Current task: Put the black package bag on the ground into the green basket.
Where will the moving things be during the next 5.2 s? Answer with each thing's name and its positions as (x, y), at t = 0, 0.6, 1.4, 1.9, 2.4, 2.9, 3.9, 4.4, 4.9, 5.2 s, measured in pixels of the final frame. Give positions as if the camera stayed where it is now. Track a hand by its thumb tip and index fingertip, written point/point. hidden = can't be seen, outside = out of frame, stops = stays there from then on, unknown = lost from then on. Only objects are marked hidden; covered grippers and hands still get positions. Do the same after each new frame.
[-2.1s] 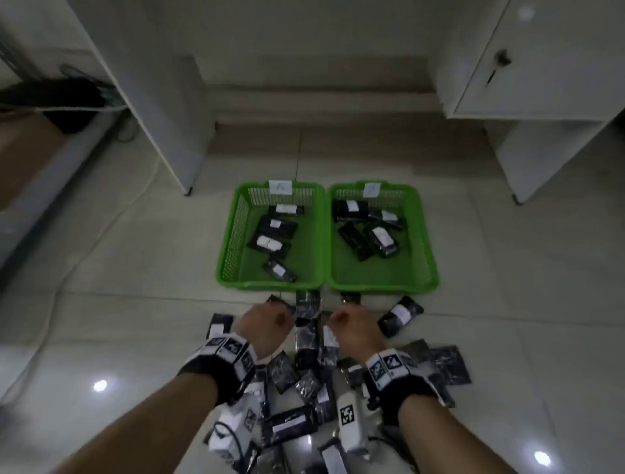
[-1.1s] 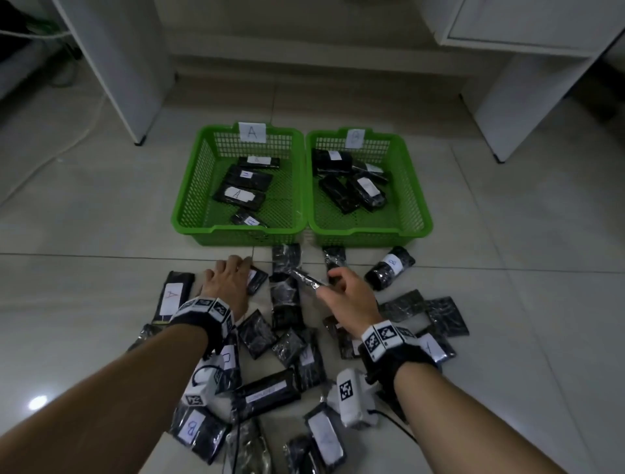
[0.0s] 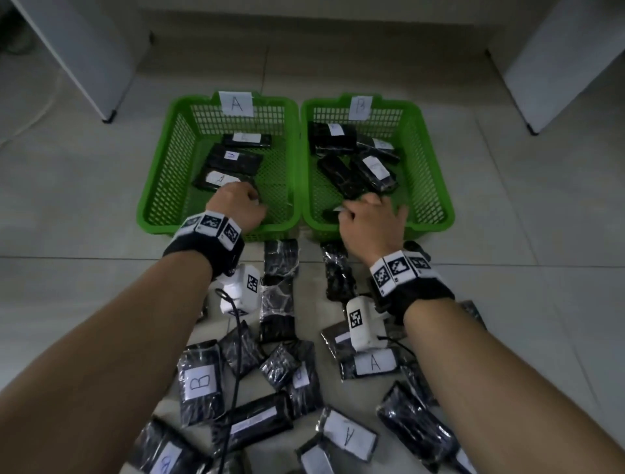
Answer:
slim black packet with white label: (334, 212) (351, 223) (351, 223) (351, 223) (351, 223) (351, 223) hidden hidden hidden hidden
long black packet labelled B: (338, 269) (334, 268) (363, 247) (386, 229) (372, 190) (402, 212) (391, 227) stops
small black packet labelled B: (280, 256) (285, 259) (292, 263) (287, 247) (290, 175) (354, 194) (339, 211) (339, 211) (339, 211) hidden
flat black packet labelled B: (277, 308) (277, 308) (277, 308) (277, 308) hidden hidden (278, 305) (267, 251) (340, 165) (343, 181)
rolled black packet labelled B: (398, 273) (398, 273) (398, 273) (398, 273) (398, 273) (398, 273) (344, 276) (354, 239) (424, 184) (403, 191)
left hand: (267, 206)/(257, 206) (300, 270)/(299, 262) (297, 284)/(274, 266) (268, 265)/(267, 257) (292, 204)/(275, 192) (361, 203)/(330, 190) (305, 339)/(272, 290) (259, 255)/(275, 234) (333, 166)/(342, 154) (355, 203)/(345, 175)
right hand: (347, 209)/(347, 201) (326, 292)/(338, 272) (398, 241)/(364, 257) (415, 223)/(392, 240) (391, 196)/(387, 188) (409, 211)/(411, 232) (346, 290)/(362, 270) (358, 253)/(368, 232) (421, 204)/(432, 184) (399, 199)/(407, 183)

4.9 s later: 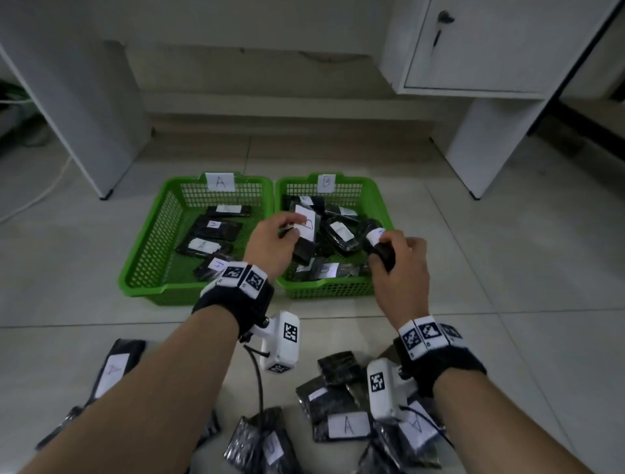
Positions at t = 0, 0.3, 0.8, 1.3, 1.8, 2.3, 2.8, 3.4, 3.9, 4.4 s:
flat black packet labelled B: (305, 230) (312, 243) (306, 251) (296, 255) stops
rolled black packet labelled B: (376, 242) (362, 250) (362, 256) (375, 257) stops
narrow black packet labelled A: hidden hidden hidden (381, 372) (393, 366) (349, 314) (314, 267) (262, 240) (243, 235) (232, 252)
square black packet labelled B: hidden hidden hidden (434, 364) (440, 399) (421, 386) (370, 298) (326, 263) (312, 252) (303, 253)
left hand: (296, 230)/(304, 220) (321, 261)/(312, 237) (307, 263)/(291, 251) (390, 369)/(385, 346) (388, 394)/(381, 363) (334, 309)/(354, 318) (295, 265)/(309, 264) (254, 265)/(250, 244) (237, 254)/(229, 233) (232, 261)/(225, 260)
right hand: (374, 259)/(381, 242) (359, 257)/(365, 243) (359, 265)/(363, 252) (428, 371)/(442, 353) (458, 422)/(457, 382) (421, 390)/(418, 368) (376, 316)/(377, 280) (328, 279)/(342, 250) (316, 265)/(329, 253) (311, 268)/(321, 248)

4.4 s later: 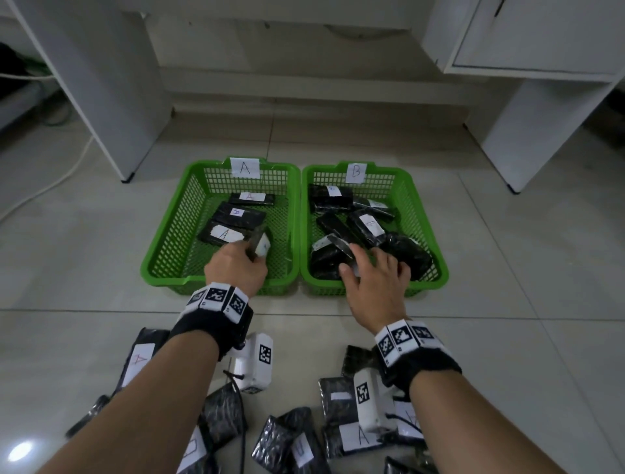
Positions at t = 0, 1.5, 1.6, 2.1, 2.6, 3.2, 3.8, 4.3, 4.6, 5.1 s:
narrow black packet labelled A: (260, 243) (257, 265) (257, 265) (257, 265) (257, 265) (257, 265) (257, 265) (257, 265) (257, 265) hidden
long black packet with red A: (142, 360) (156, 355) (165, 344) (150, 278) (205, 248) (197, 262) stops
small black packet labelled A: (223, 412) (239, 382) (233, 390) (251, 327) (265, 258) (269, 256) (272, 256) (272, 256) (272, 256) hidden
small black packet with blue A: (185, 367) (185, 367) (185, 367) (185, 367) (185, 367) (185, 367) (187, 367) (206, 369) (250, 314) (274, 259)
black packet with faint label: (88, 416) (88, 416) (88, 416) (88, 416) (88, 416) (95, 444) (102, 472) (90, 438) (136, 340) (179, 289)
left hand: (260, 253)/(252, 251) (159, 384)/(150, 383) (154, 376)/(150, 373) (132, 303)/(114, 292) (191, 264)/(198, 250) (164, 303)/(166, 290) (92, 464)/(128, 425) (118, 442)/(108, 395) (172, 333)/(151, 306) (209, 293)/(182, 275)
right hand: (344, 264)/(354, 243) (224, 420)/(247, 384) (227, 411)/(237, 382) (253, 340)/(275, 305) (263, 273)/(270, 246) (241, 298)/(248, 259) (210, 384)/(180, 356) (206, 394)/(212, 330) (236, 340)/(261, 291) (265, 274)/(278, 264)

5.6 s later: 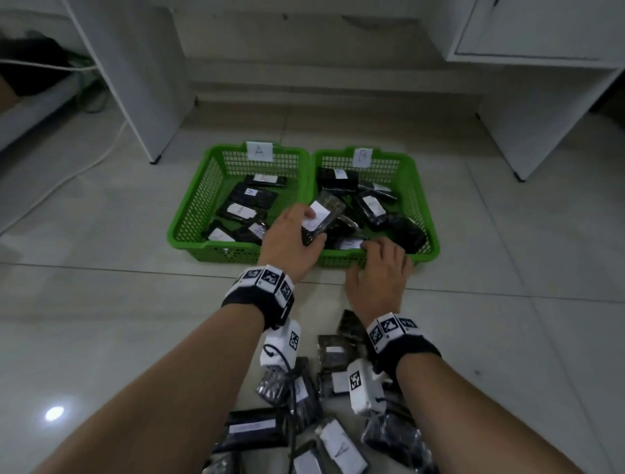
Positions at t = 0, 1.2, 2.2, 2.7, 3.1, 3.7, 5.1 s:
black packet with large B label: (200, 382) (200, 382) (219, 303) (218, 262) (236, 236) (225, 210) (353, 228)
tiny black packet labelled A: (272, 386) (272, 386) (272, 296) (282, 268) (302, 251) (277, 227) hidden
left hand: (323, 234)/(313, 218) (205, 320)/(200, 316) (215, 276)/(217, 280) (200, 246)/(206, 247) (218, 236)/(212, 239) (203, 224)/(200, 215) (346, 283)/(350, 276)
right hand: (356, 272)/(362, 252) (245, 367)/(272, 349) (278, 270)/(258, 289) (280, 287)/(277, 264) (291, 273)/(314, 216) (279, 233)/(279, 222) (361, 329)/(363, 310)

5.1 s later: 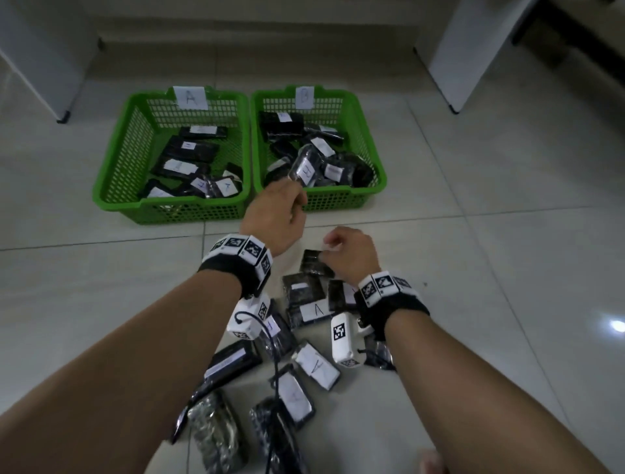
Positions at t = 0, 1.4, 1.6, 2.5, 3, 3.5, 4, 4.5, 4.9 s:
shiny black packet labelled A: (302, 288) (218, 202) (182, 191) hidden hidden hidden hidden hidden hidden
small square black packet labelled A: (315, 262) (279, 204) (242, 190) (223, 186) stops
wide black packet with blue B: (159, 407) (159, 407) (159, 407) (159, 407) (161, 406) (119, 309) (127, 239) (147, 225) (145, 215)
black packet labelled COMPLETED and A: (228, 364) (228, 364) (228, 364) (228, 364) (212, 371) (206, 304) (219, 222) (220, 208) (204, 173)
left hand: (302, 219)/(305, 213) (234, 217)/(196, 192) (200, 202)/(158, 184) (122, 215)/(110, 206) (165, 392)/(124, 408) (128, 300)/(116, 305) (89, 230)/(136, 224) (129, 229)/(141, 216) (130, 222)/(128, 200)
right hand: (322, 262)/(322, 246) (277, 219)/(285, 190) (238, 201)/(235, 176) (197, 264)/(184, 243) (207, 404)/(208, 362) (184, 302)/(186, 302) (207, 202)/(182, 226) (226, 220)/(228, 200) (212, 179)/(209, 159)

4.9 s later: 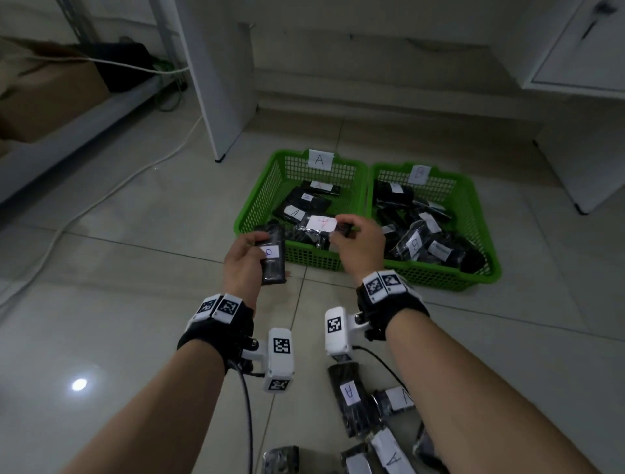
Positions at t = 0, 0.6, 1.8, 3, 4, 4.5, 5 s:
wide black packet with blue B: (270, 253) (338, 224) (429, 242) stops
long black packet with blue A: (351, 396) (351, 396) (358, 395) (286, 222) hidden hidden hidden
black packet with wide A label: (395, 399) (395, 399) (394, 399) (323, 216) hidden hidden hidden
wide black packet labelled A: hidden hidden hidden hidden hidden (462, 390) (430, 334)
small dark shiny packet: hidden hidden hidden hidden hidden (479, 421) (493, 394)
left hand: (262, 258)/(266, 240) (348, 237)/(330, 213) (350, 406)/(365, 380) (290, 228)/(282, 216) (353, 271)/(348, 254) (447, 409)/(446, 368) (418, 350)/(410, 341)
right hand: (333, 236)/(334, 218) (353, 236)/(353, 231) (419, 423)/(394, 389) (321, 218)/(326, 216) (458, 352)/(457, 332) (475, 441)/(485, 402) (474, 407)/(497, 407)

